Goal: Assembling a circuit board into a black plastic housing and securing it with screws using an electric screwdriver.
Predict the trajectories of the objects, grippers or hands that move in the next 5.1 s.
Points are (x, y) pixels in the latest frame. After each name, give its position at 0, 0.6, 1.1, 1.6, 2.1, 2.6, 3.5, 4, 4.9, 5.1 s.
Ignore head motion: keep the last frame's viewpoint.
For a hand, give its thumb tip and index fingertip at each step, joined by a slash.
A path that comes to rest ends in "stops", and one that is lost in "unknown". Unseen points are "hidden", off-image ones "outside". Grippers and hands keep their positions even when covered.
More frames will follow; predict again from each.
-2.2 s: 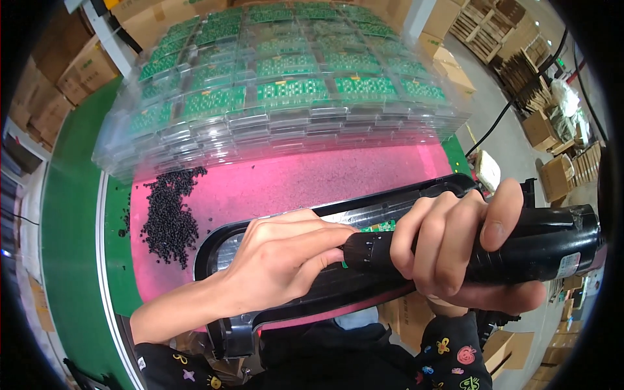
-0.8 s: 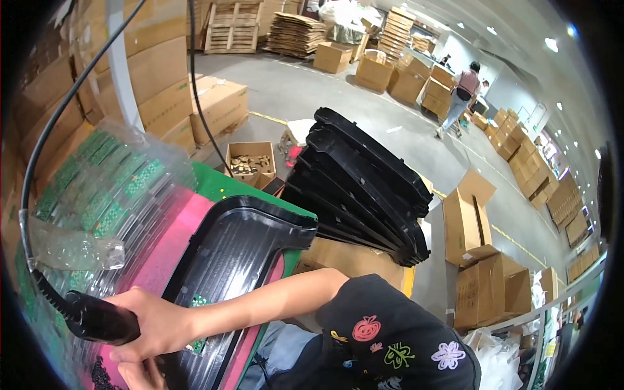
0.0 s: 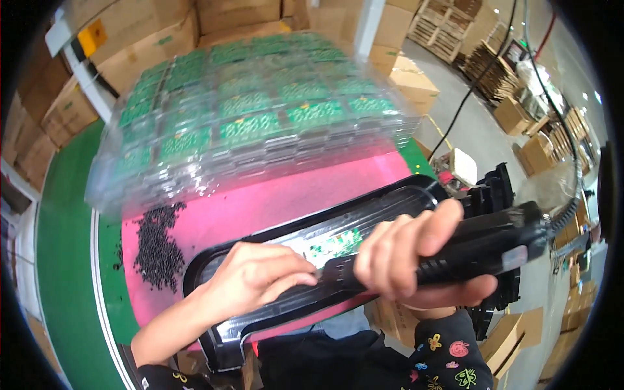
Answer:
black electric screwdriver: (434, 253) (434, 217) (421, 217) (420, 268) (391, 250) (375, 250) (361, 162) stops
black plastic housing: (317, 258) (317, 258) (317, 258) (317, 258) (317, 258) (317, 258) (313, 260) (170, 166) (58, 339) (58, 339)
green circuit board: (334, 248) (334, 248) (334, 248) (334, 248) (334, 248) (334, 248) (341, 252) (122, 213) (56, 338) (56, 338)
black plastic housing: hidden hidden hidden hidden hidden hidden hidden (497, 235) (423, 209) (359, 262)
left hand: (308, 279)/(306, 269) (301, 263)/(286, 261) (303, 269)/(299, 263) (314, 281)/(312, 269) (313, 375)/(316, 355) outside (236, 358)/(230, 352) (111, 372)/(113, 353) (59, 304)/(54, 278) (226, 268)/(212, 230)
right hand: (503, 288)/(430, 237) (458, 230)/(410, 200) (440, 246)/(390, 196) (497, 303)/(455, 246) (419, 294)/(356, 233) (350, 314)/(311, 254) (420, 237)/(425, 203) (498, 218)/(509, 211) (454, 261)/(437, 244) (382, 303)/(343, 302)

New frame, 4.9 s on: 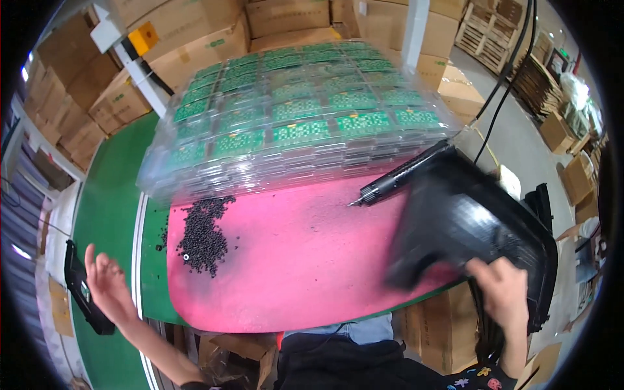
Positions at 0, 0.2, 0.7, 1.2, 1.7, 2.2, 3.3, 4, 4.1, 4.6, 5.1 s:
black electric screwdriver: (402, 175) (402, 175) (402, 175) (402, 175) (402, 175) (402, 175) (402, 175) (406, 159) (401, 155) (452, 227) (490, 276)
black plastic housing: (468, 229) (399, 273) (361, 274) (360, 272) (361, 274) (361, 274) (350, 274) (355, 276) stops
green circuit board: hidden hidden (189, 108) (187, 97) (279, 186) (370, 248) (374, 262) stops
left hand: (97, 265)/(98, 242) (274, 257)/(268, 221) (308, 243)/(296, 236) (304, 242)/(294, 233) (293, 245)/(270, 177) (345, 271)/(346, 230) (296, 233)/(294, 209) (227, 242)/(231, 231) (226, 237)/(230, 230) (340, 261)/(347, 248) (357, 265)/(364, 254)
right hand: (487, 285)/(474, 264) (412, 314)/(376, 307) (240, 125)/(232, 102) (201, 106)/(191, 75) (290, 220)/(292, 117) (399, 268)/(402, 224) (443, 236)/(450, 190) (409, 144)/(416, 119) (407, 137)/(394, 123) (538, 198)/(481, 180) (557, 305)/(542, 249)

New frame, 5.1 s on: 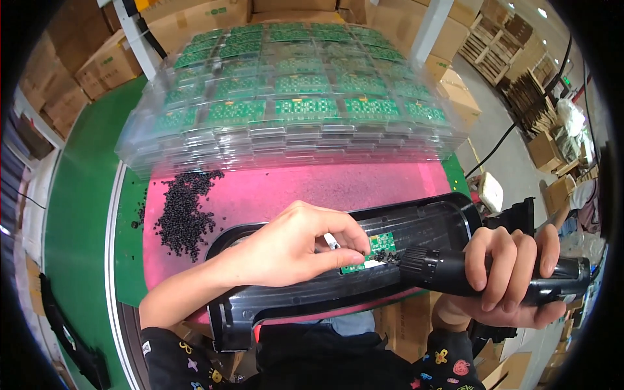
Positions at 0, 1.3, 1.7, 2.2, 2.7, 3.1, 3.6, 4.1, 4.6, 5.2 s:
black electric screwdriver: (492, 276) (470, 203) (459, 194) (463, 206) (469, 254) (476, 268) (469, 270) (491, 241) (482, 219) (476, 215)
left hand: (354, 258)/(361, 246) (333, 275)/(334, 263) (328, 271)/(324, 265) (331, 272)/(334, 262) (353, 272)/(353, 256) (350, 260)/(353, 248) (348, 264)/(350, 252) (340, 245)/(348, 233) (353, 279)/(352, 249) (356, 269)/(354, 242)
right hand: (558, 306)/(549, 255) (489, 212)/(450, 191) (466, 210)/(436, 192) (495, 222)/(454, 191) (543, 272)/(507, 232) (543, 301)/(530, 254) (524, 314)/(511, 263) (537, 270)/(508, 222) (508, 235)/(467, 203) (500, 229)/(462, 198)

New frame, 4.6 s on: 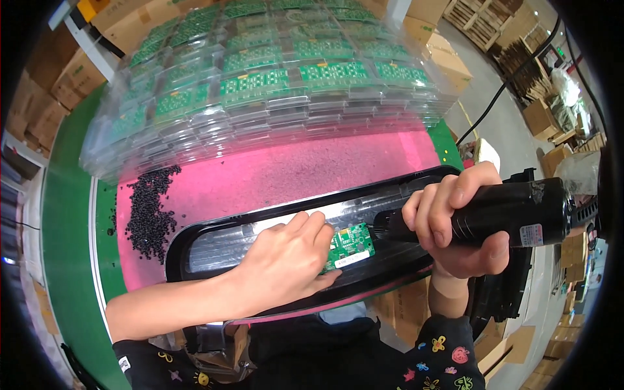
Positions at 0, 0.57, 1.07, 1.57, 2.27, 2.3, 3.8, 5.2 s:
black electric screwdriver: (478, 214) (467, 207) (458, 200) (445, 183) (473, 227) (478, 237) (363, 228) (413, 307)
left hand: (328, 271)/(323, 239) (331, 260)/(325, 231) (333, 263)/(326, 231) (336, 265)/(326, 234) (309, 240)/(329, 217) (314, 245)/(332, 220) (299, 218)/(283, 216) (317, 260)/(318, 245)
right hand: (512, 241)/(458, 188) (502, 233)/(450, 181) (485, 224)/(432, 175) (453, 211)/(409, 169) (562, 236)/(518, 192) (566, 243)/(527, 200) (426, 256)/(369, 190) (534, 357)/(516, 277)

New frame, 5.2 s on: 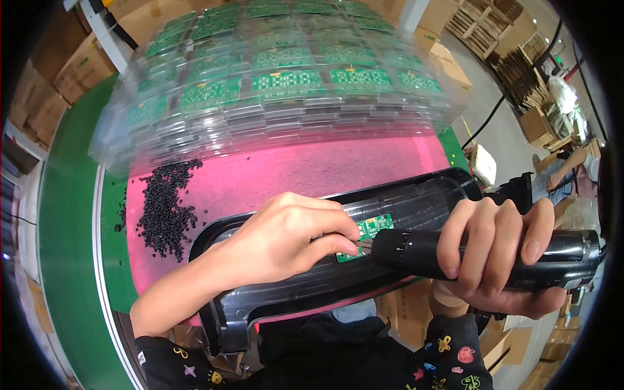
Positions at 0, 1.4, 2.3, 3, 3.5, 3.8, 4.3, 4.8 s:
black electric screwdriver: (485, 256) (457, 261) (492, 224) (486, 212) (410, 140) stops
black plastic housing: (336, 253) (336, 253) (336, 253) (336, 253) (336, 253) (346, 242) (381, 188) (41, 243)
green circuit board: (366, 238) (366, 238) (366, 238) (366, 238) (366, 238) (360, 236) (295, 234) hidden
black plastic housing: hidden hidden hidden hidden hidden hidden (522, 256) (491, 258)
left hand: (352, 253)/(353, 238) (343, 254)/(340, 238) (329, 240)/(303, 189) (318, 201)/(313, 173) (298, 186)/(292, 151) (270, 231)/(244, 203) (155, 260)/(134, 235) (45, 287)/(50, 274)
right hand: (558, 304)/(536, 243) (527, 320)/(491, 245) (533, 248)/(482, 203) (515, 229)/(461, 194) (472, 171)/(461, 153) (534, 241)/(540, 212) (543, 238)/(553, 235) (479, 255)/(488, 243)

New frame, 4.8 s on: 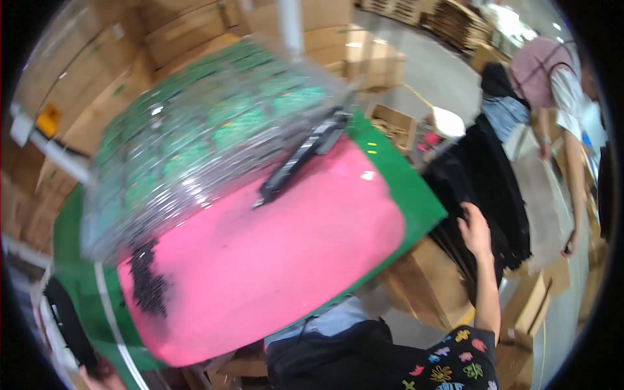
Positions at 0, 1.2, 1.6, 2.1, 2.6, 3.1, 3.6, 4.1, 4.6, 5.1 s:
black plastic housing: (70, 327) (95, 366) stops
black plastic housing: (473, 219) (272, 272) (250, 275) (292, 268) (298, 267) (308, 271) stops
green circuit board: hidden hidden (113, 143) (139, 126) (103, 152) (207, 234) (293, 256) stops
left hand: (82, 361)/(84, 350) (133, 388)/(120, 380) (211, 274)/(198, 256) (218, 262)/(214, 252) (213, 264)/(197, 250) (225, 280)/(199, 215) (276, 287)/(268, 252) (280, 286)/(271, 254) (278, 285)/(268, 249) (275, 278)/(266, 244)
right hand: (460, 220)/(465, 205) (307, 297)/(271, 300) (198, 147)/(182, 137) (149, 131)/(135, 112) (117, 150)/(111, 103) (257, 250)/(244, 158) (337, 263)/(319, 223) (337, 264)/(318, 228) (335, 266)/(319, 220) (317, 131)/(333, 109)

